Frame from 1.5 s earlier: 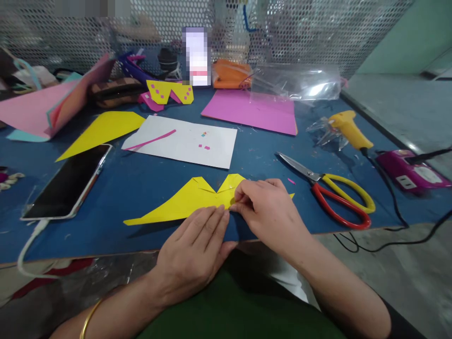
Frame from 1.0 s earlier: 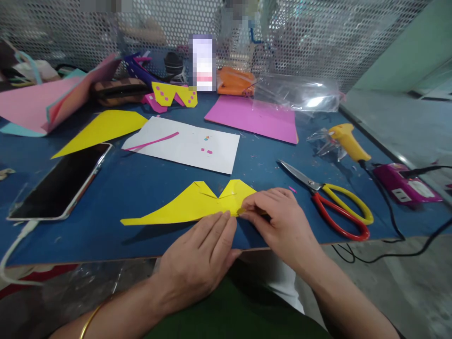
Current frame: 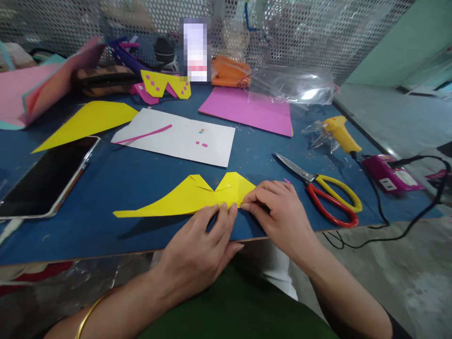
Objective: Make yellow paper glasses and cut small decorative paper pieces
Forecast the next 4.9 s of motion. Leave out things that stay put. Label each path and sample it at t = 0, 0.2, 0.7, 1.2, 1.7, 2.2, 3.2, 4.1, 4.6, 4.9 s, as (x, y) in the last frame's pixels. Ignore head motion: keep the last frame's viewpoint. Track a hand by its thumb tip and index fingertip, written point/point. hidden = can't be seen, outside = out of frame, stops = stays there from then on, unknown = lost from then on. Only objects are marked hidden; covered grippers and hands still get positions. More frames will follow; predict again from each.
left hand: (240, 243)/(237, 209) (239, 242)/(236, 209) (239, 241)/(236, 209) (242, 240)/(242, 206) (251, 238)/(244, 207) (252, 242)/(249, 205) (251, 239)/(249, 204) (250, 237)/(251, 205) stops
right hand: (245, 201)/(249, 208) (252, 201)/(254, 208) (253, 195)/(255, 206) (251, 198)/(254, 200) (258, 197)/(260, 203) (256, 195)/(261, 202) (266, 196)/(270, 202) stops

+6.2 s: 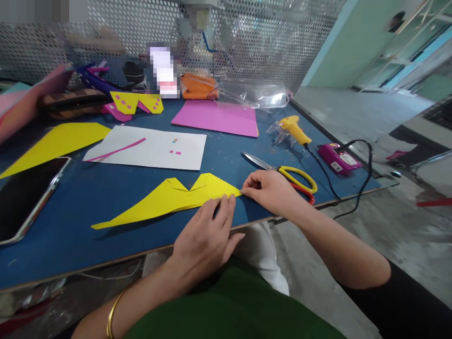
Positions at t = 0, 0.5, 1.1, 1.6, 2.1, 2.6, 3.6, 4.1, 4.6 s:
left hand: (241, 232)/(234, 197) (242, 231)/(237, 196) (236, 225)/(235, 195) (234, 224)/(234, 199) (237, 224)/(237, 197) (233, 226)/(231, 201) (217, 231)/(211, 204) (208, 233)/(210, 206) (201, 241)/(207, 211)
right hand: (242, 190)/(245, 194) (244, 190)/(247, 192) (252, 189)/(252, 194) (247, 215)/(237, 196) (245, 219)/(244, 195) (237, 219)/(231, 201) (229, 219)/(227, 198) (214, 221)/(211, 208) (204, 233)/(203, 206)

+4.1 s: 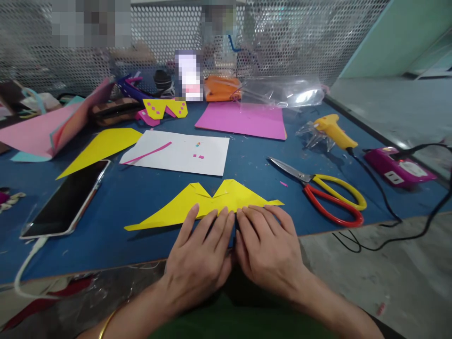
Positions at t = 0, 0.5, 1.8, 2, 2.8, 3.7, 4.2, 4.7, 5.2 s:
left hand: (232, 243)/(235, 214) (225, 251)/(232, 219) (198, 210)/(193, 221) (196, 210)/(192, 221) (189, 211)/(185, 221) (179, 212)/(172, 222) (178, 215)/(172, 224) (169, 217)/(160, 226) (168, 216)/(160, 227)
right hand: (239, 231)/(235, 215) (228, 242)/(227, 214) (203, 251)/(207, 217) (202, 250)/(205, 217) (201, 251)/(204, 217) (193, 251)/(196, 220) (180, 254)/(184, 223) (185, 252)/(186, 224) (168, 258)/(175, 224)

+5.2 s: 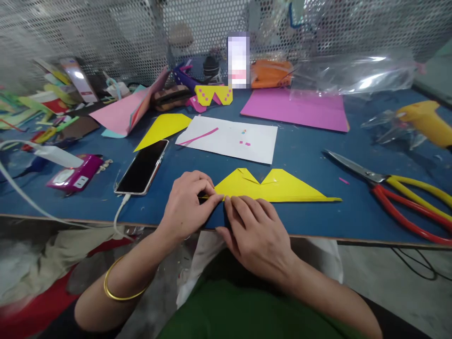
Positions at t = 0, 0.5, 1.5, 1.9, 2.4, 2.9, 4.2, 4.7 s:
left hand: (219, 192)/(213, 200) (212, 193)/(206, 200) (206, 190)/(201, 197) (205, 193)/(200, 200) (199, 192)/(191, 199) (219, 229)/(220, 202) (241, 238)/(230, 200) (239, 223)/(252, 200)
right hand: (221, 227)/(226, 200) (222, 227)/(227, 200) (215, 231)/(218, 201) (215, 229)/(218, 201) (215, 227)/(214, 199) (221, 227)/(216, 203) (259, 224)/(254, 202) (248, 230)/(249, 201)

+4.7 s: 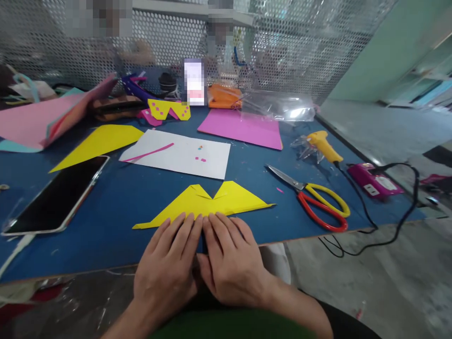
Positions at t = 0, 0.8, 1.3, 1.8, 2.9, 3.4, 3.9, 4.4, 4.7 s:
left hand: (191, 249)/(204, 221) (211, 253)/(200, 220) (228, 250)/(229, 217) (224, 246)/(227, 217) (219, 265)/(203, 222) (155, 263)/(145, 228) (162, 277)/(150, 235) (225, 249)/(230, 219) (227, 248)/(230, 218)
right hand: (199, 256)/(201, 223) (258, 229)/(254, 209) (240, 242)/(241, 212) (247, 233)/(250, 205) (228, 252)/(230, 219) (228, 250)/(230, 219) (225, 254)/(230, 222) (231, 247)/(228, 220) (254, 230)/(254, 206)

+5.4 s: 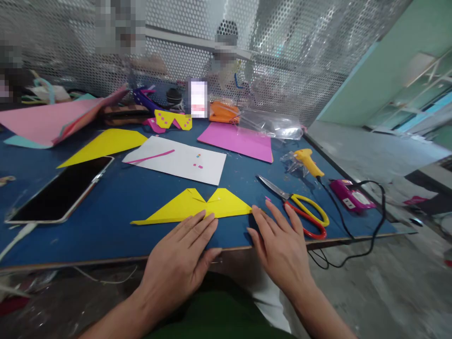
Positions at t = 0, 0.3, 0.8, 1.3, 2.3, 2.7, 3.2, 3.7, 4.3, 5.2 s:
left hand: (216, 248)/(216, 221) (187, 235)/(194, 223) (188, 224)/(195, 220) (192, 220)/(198, 217) (197, 204)/(196, 215) (206, 205)/(204, 215) (207, 204)/(206, 212) (218, 227)/(223, 215) (227, 237)/(224, 215) (229, 236)/(228, 212)
right hand: (251, 226)/(250, 209) (244, 221)/(235, 215) (223, 217)/(217, 218) (219, 212)/(213, 215) (219, 208)/(217, 216) (219, 208)/(217, 214) (229, 208)/(228, 213) (230, 206)/(228, 213) (238, 206)/(235, 210) (242, 204)/(244, 208)

